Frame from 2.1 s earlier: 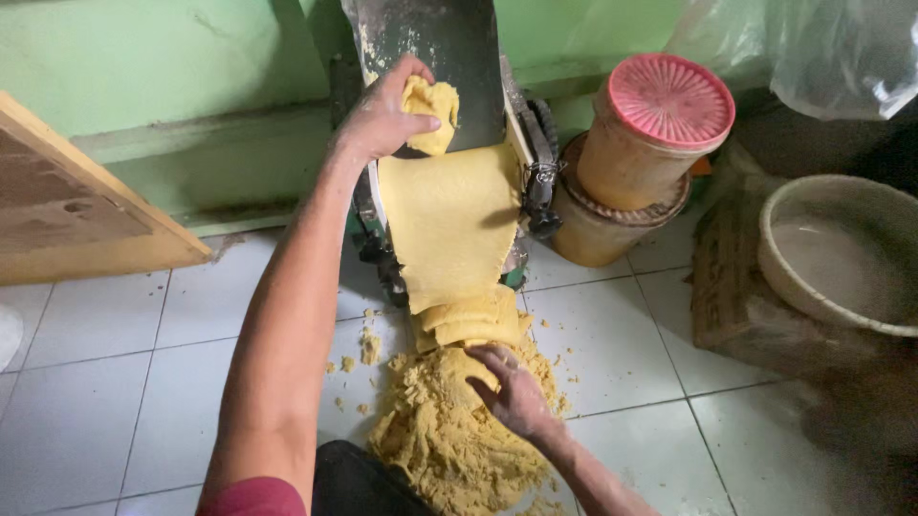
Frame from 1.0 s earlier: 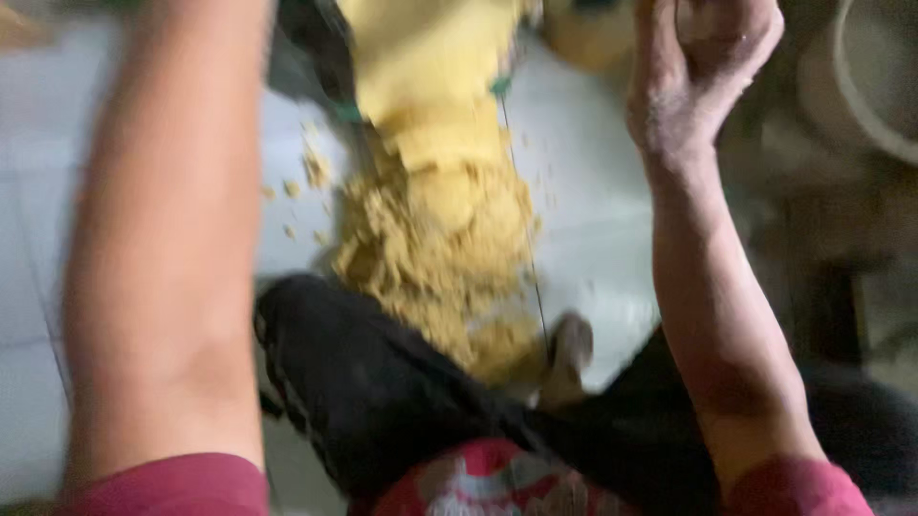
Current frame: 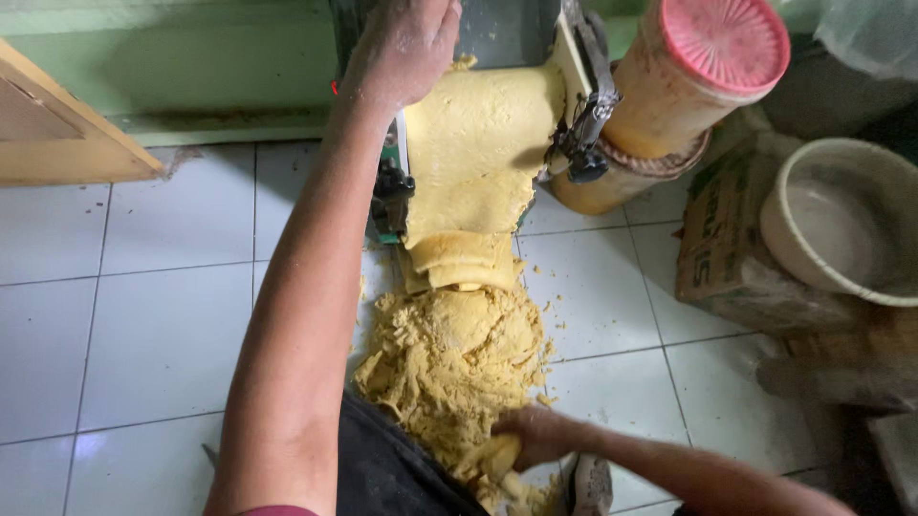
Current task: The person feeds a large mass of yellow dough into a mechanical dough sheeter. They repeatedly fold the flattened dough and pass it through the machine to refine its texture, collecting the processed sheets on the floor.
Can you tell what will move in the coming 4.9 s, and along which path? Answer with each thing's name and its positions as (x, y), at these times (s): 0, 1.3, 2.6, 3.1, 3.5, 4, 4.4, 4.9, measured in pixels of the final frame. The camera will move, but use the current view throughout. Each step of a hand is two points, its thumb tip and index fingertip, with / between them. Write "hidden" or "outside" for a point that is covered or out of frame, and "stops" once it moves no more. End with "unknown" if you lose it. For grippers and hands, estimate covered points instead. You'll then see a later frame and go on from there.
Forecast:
flattened yellow dough sheet: (470, 172) (470, 172) (470, 172) (470, 172) (468, 182) (482, 212) (469, 275) (466, 264)
handful of yellow dough: (495, 456) (481, 37) (470, 41) (489, 40) (489, 40) (489, 40) hidden hidden
left hand: (457, 6)/(455, 3) (460, 41)/outside (470, 46)/(469, 19) outside/(462, 10) (411, 291)/(377, 275) (432, 294)/(428, 291) (440, 337)/(414, 318) (438, 438)/(387, 395)
right hand: (512, 471)/(491, 440) (516, 55)/(507, 18) (504, 66)/(497, 34) (585, 8)/outside (493, 282)/(519, 269) (485, 281)/(485, 275) (479, 349)/(512, 315) (426, 499)/(403, 475)

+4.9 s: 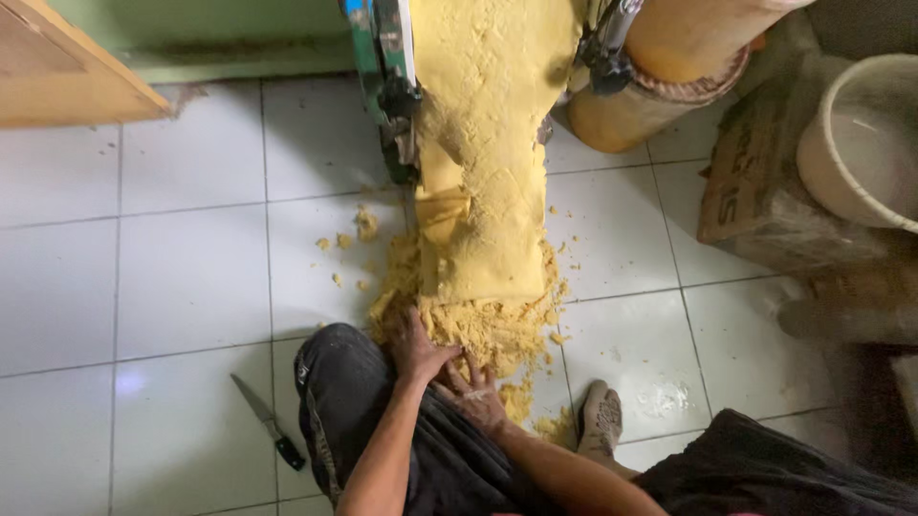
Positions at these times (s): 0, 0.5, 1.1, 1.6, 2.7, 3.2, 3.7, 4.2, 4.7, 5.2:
flattened yellow dough sheet: (485, 158) (485, 158) (494, 121) (484, 54) outside stops
large yellow dough clump: (459, 370) (482, 363) outside outside outside outside outside outside outside outside
left hand: (460, 340)/(410, 302) (466, 322)/(409, 259) (503, 190)/(496, 168) (480, 139)/(472, 121) outside outside outside outside outside outside
right hand: (449, 394)/(427, 372) (496, 394)/(475, 366) outside outside outside outside outside outside outside outside

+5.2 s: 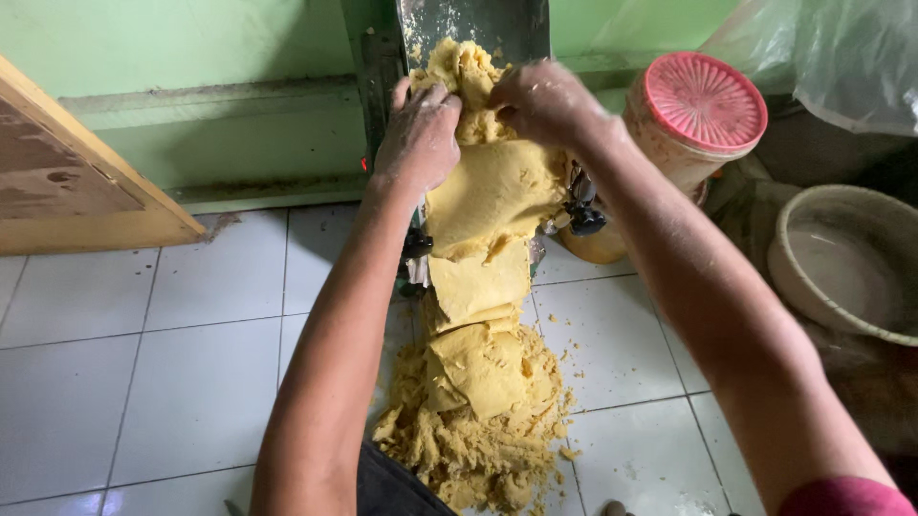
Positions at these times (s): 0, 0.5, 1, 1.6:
large yellow dough clump: (466, 83) (473, 88) (465, 80) (449, 118)
left hand: (440, 121)/(454, 109) (439, 120)/(456, 111) (433, 126)/(452, 106) (425, 93)/(431, 88)
right hand: (494, 120)/(485, 117) (521, 123)/(501, 133) (499, 108)/(480, 116) (446, 134)/(426, 83)

